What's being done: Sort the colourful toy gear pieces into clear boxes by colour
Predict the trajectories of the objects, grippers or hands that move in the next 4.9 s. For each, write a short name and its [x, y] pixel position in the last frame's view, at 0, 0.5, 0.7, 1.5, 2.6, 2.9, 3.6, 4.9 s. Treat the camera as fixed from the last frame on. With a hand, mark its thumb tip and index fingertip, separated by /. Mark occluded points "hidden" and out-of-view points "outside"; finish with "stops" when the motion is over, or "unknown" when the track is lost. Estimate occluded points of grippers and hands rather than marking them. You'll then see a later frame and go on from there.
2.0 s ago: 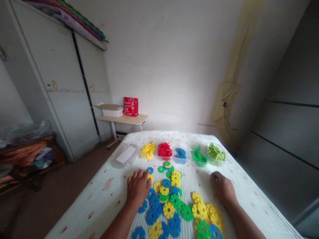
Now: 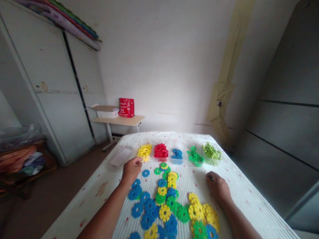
green toy gear: hidden hidden hidden hidden [179, 181] [180, 181] [197, 162] hidden
left hand: [140, 163]/[142, 160] [132, 181]/[134, 181] [131, 182]/[134, 181] [132, 182]/[135, 181] [132, 182]/[135, 181] [132, 182]/[135, 181] [132, 182]/[135, 181] [173, 177]/[175, 180]
right hand: [209, 179]/[207, 180] [193, 177]/[187, 174] [182, 178]/[175, 170] unknown

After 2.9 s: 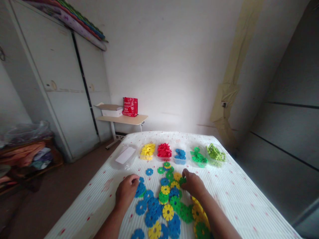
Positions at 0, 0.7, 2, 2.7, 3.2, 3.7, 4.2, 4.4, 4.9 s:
green toy gear: [183, 181] [201, 162] hidden hidden hidden hidden hidden hidden hidden
yellow toy gear: [177, 176] [177, 176] [178, 175] [150, 148] hidden hidden hidden hidden hidden
pile of colourful toy gears: [170, 210] [170, 210] [170, 210] [170, 210] [170, 210] [172, 211] [177, 200] [177, 200] [171, 198]
left hand: [136, 180]/[139, 179] [136, 180]/[139, 179] [176, 176]/[179, 179] [149, 147]/[147, 146] [140, 187]/[140, 176] outside/[155, 202] [172, 204]/[174, 187] [168, 195]/[169, 181] [145, 181]/[145, 176]
right hand: [186, 186]/[183, 177] [201, 157]/[203, 153] [216, 180]/[214, 181] [216, 180]/[214, 182] [213, 182]/[211, 184] outside/[196, 209] [183, 189]/[181, 177] [188, 181]/[187, 171] [184, 222]/[183, 186]

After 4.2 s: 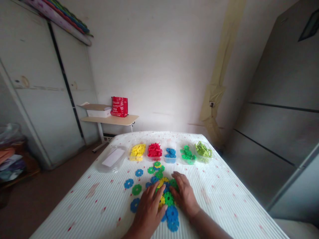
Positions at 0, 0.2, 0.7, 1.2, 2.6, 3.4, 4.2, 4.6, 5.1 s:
pile of colourful toy gears: [166, 199] [166, 198] [159, 197] stops
yellow toy gear: hidden hidden hidden hidden hidden [183, 181] [186, 184] [174, 189] [156, 190]
left hand: [162, 203]/[164, 186] [157, 194]/[159, 180] [135, 182]/[135, 177] [138, 185]/[140, 180] [136, 187]/[139, 182] [134, 186]/[137, 182] [136, 187]/[140, 184] [151, 195]/[152, 193] [149, 192]/[149, 197]
right hand: [173, 187]/[171, 175] [177, 178]/[177, 169] [174, 219]/[172, 184] [189, 184]/[187, 184] [181, 158]/[180, 157] [189, 187]/[184, 179] [191, 187]/[190, 184] [174, 188]/[177, 187] [166, 193]/[167, 187]

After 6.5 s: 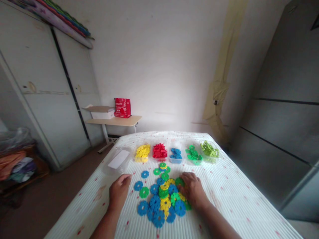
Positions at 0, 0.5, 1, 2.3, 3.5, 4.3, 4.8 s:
green toy gear: [179, 182] [184, 187] hidden [194, 172] hidden hidden hidden
yellow toy gear: [163, 166] [163, 166] [163, 166] [163, 166] hidden [149, 174] [159, 178]
left hand: [130, 177]/[131, 177] [130, 177]/[131, 177] [130, 177]/[132, 177] [131, 177]/[132, 177] [166, 172]/[168, 166] [146, 176]/[151, 165] [153, 178]/[160, 171]
right hand: [180, 184]/[178, 177] [189, 183]/[189, 186] unknown

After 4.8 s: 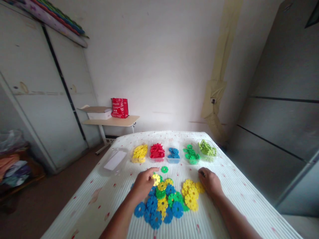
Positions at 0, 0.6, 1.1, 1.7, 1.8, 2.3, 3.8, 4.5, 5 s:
yellow toy gear: [156, 179] [161, 186] [161, 187] [144, 155] [142, 149] hidden hidden hidden hidden
yellow toy gear: [162, 186] [161, 187] [161, 187] [144, 155] [142, 150] hidden hidden hidden hidden
left hand: [150, 179]/[157, 171] [158, 190]/[164, 185] [158, 191]/[164, 184] [145, 155]/[143, 153] [143, 151]/[141, 149] [131, 182]/[133, 182] [131, 184]/[134, 183] [169, 184]/[166, 181] [162, 181]/[166, 179]
right hand: [201, 175]/[199, 176] [201, 175]/[199, 176] [201, 175]/[199, 176] [201, 175]/[199, 176] [201, 175]/[199, 176] [194, 175]/[191, 176] [180, 153]/[180, 150] [201, 171]/[198, 173] [201, 171]/[198, 173]

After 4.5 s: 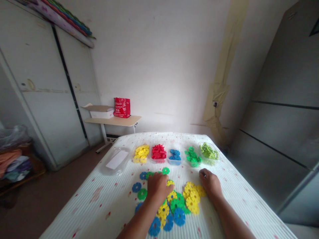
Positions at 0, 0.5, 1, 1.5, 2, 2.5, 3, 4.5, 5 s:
yellow toy gear: [170, 183] [165, 181] [169, 193] [169, 196] [152, 171] hidden hidden hidden hidden
yellow toy gear: [171, 196] [171, 196] [171, 195] [171, 198] [152, 171] hidden hidden hidden hidden
green toy gear: hidden [171, 184] [171, 184] [171, 184] [171, 184] [171, 184] [170, 183] [190, 155] hidden
green toy gear: [165, 171] [165, 171] [165, 171] [165, 171] [165, 171] [165, 171] [165, 171] [190, 155] hidden
left hand: [170, 186]/[168, 182] [164, 182]/[168, 180] [165, 196]/[172, 188] [165, 198]/[173, 194] [152, 167]/[151, 166] [139, 167]/[139, 166] [133, 183]/[134, 184] [134, 183]/[136, 185] [136, 184]/[138, 185]
right hand: [202, 174]/[199, 176] [202, 174]/[199, 176] [202, 175]/[199, 176] [202, 175]/[199, 176] [202, 176]/[199, 176] [202, 175]/[199, 176] [170, 182]/[171, 179] [191, 161]/[189, 157] [206, 176]/[203, 176]

